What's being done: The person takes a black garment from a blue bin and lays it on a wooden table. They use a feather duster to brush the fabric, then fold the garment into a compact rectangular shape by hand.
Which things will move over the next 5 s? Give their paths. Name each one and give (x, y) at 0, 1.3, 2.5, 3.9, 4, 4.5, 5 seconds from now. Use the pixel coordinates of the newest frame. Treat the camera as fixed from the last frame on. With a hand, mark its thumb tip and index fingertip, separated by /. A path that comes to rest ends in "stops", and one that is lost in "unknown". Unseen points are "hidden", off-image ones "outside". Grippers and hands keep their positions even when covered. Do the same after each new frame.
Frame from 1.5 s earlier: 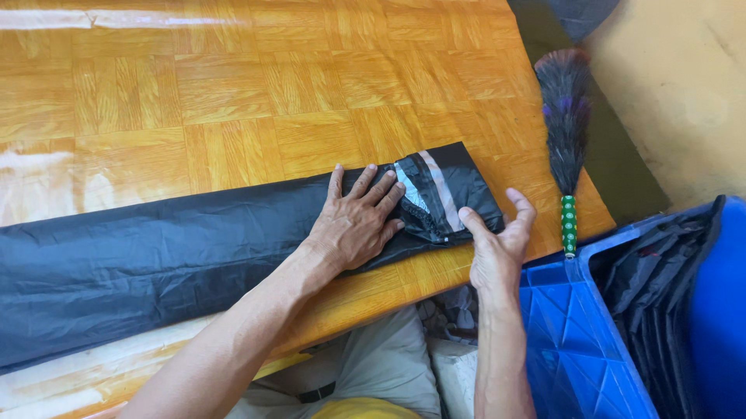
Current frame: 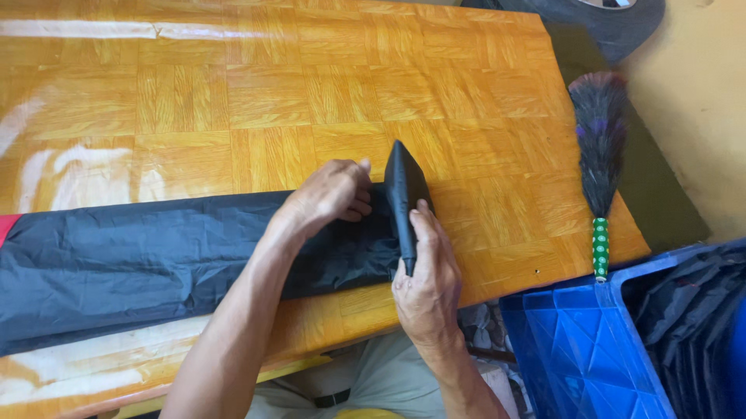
black garment with red stripe: (198, 256) (172, 259) (209, 254) (175, 261) (166, 266) (175, 257) (223, 243)
left hand: (368, 177)/(380, 196) (350, 185)/(345, 182) (351, 193)/(347, 193) (343, 188)/(338, 191) (340, 191)/(336, 191) (318, 259)/(295, 199) (385, 232)/(385, 185)
right hand: (413, 250)/(413, 215) (369, 246)/(378, 205) (335, 255)/(375, 189) (314, 284)/(347, 203) (312, 287)/(345, 205) (321, 282)/(356, 201) (357, 272)/(388, 195)

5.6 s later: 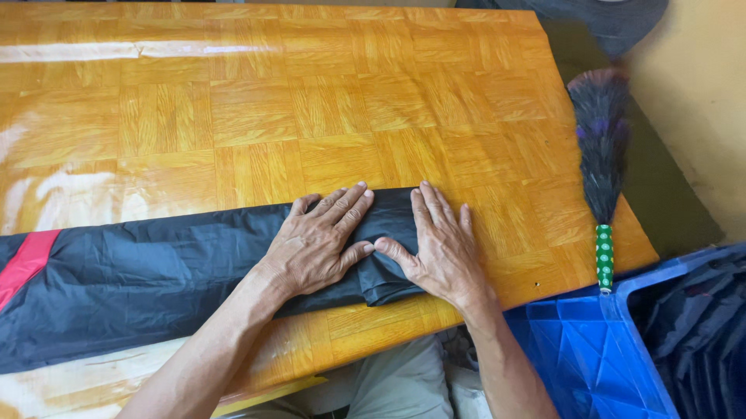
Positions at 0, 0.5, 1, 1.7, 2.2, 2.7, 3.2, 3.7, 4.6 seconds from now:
black garment with red stripe: (216, 268) (210, 270) (208, 272) (212, 270) (205, 271) (207, 271) (209, 274) (186, 274) (219, 270)
left hand: (373, 256)/(374, 199) (374, 264)/(371, 201) (364, 240)/(367, 197) (358, 232)/(370, 204) (358, 231)/(372, 207) (364, 238)/(370, 208) (362, 236)/(367, 211) (351, 248)/(357, 216) (357, 255)/(356, 219)
right hand: (379, 251)/(414, 201) (353, 273)/(394, 200) (350, 286)/(386, 201) (370, 287)/(364, 239) (370, 272)/(368, 236) (374, 252)/(401, 206) (348, 259)/(392, 186) (347, 269)/(371, 194) (429, 239)/(463, 208)

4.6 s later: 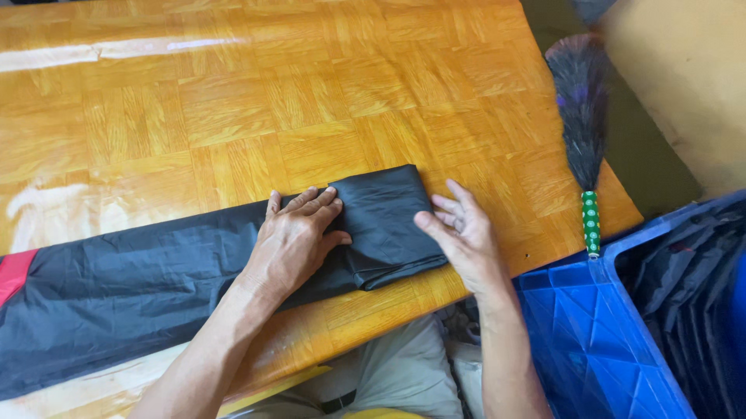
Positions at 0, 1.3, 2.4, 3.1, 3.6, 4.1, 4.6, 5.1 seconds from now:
black garment with red stripe: (210, 274) (160, 284) (127, 291) (122, 292) (209, 284) stops
left hand: (348, 246)/(344, 210) (318, 228)/(325, 209) (249, 211)/(251, 219) (247, 222)/(246, 188) (342, 250)/(318, 200) (344, 248)/(318, 199) (335, 247)/(317, 198) (313, 236)/(293, 188)
right hand: (418, 223)/(450, 189) (355, 271)/(384, 258) (273, 155)/(270, 175) (244, 180)/(276, 202) (312, 175)/(338, 187) (336, 208)/(348, 177) (327, 212)/(339, 185) (313, 224)/(332, 184)

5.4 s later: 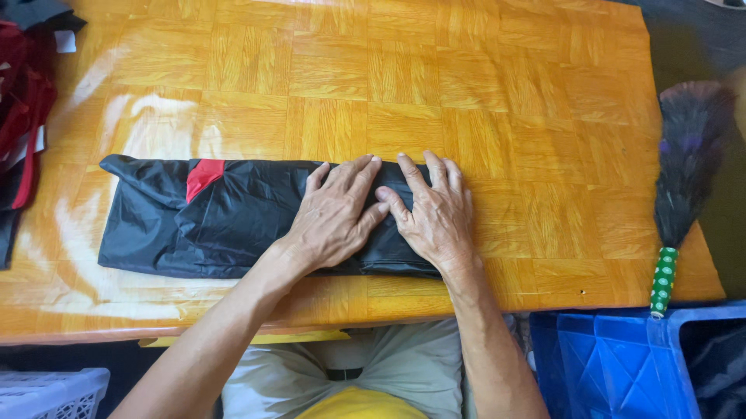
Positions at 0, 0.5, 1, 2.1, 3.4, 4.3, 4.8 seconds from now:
left hand: (388, 213)/(381, 166) (381, 171)/(389, 158) (388, 225)/(393, 172) (387, 228)/(396, 173) (402, 278)/(379, 184) (322, 215)/(278, 167) (233, 250)/(75, 258)
right hand: (383, 199)/(402, 164) (386, 196)/(402, 167) (397, 213)/(387, 171) (383, 204)/(398, 164) (381, 209)/(384, 171) (367, 217)/(386, 168) (367, 220)/(388, 169)

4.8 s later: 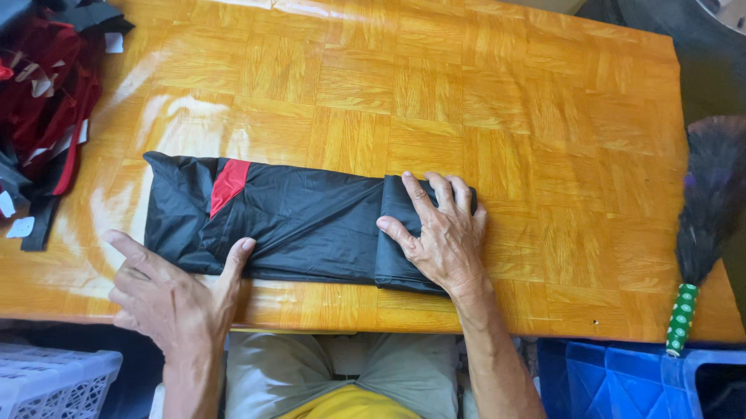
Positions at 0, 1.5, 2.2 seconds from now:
black garment with red stripe: (309, 225) (314, 218) (360, 224)
left hand: (250, 249)/(104, 245) (253, 217)/(221, 207) (285, 238)/(317, 183)

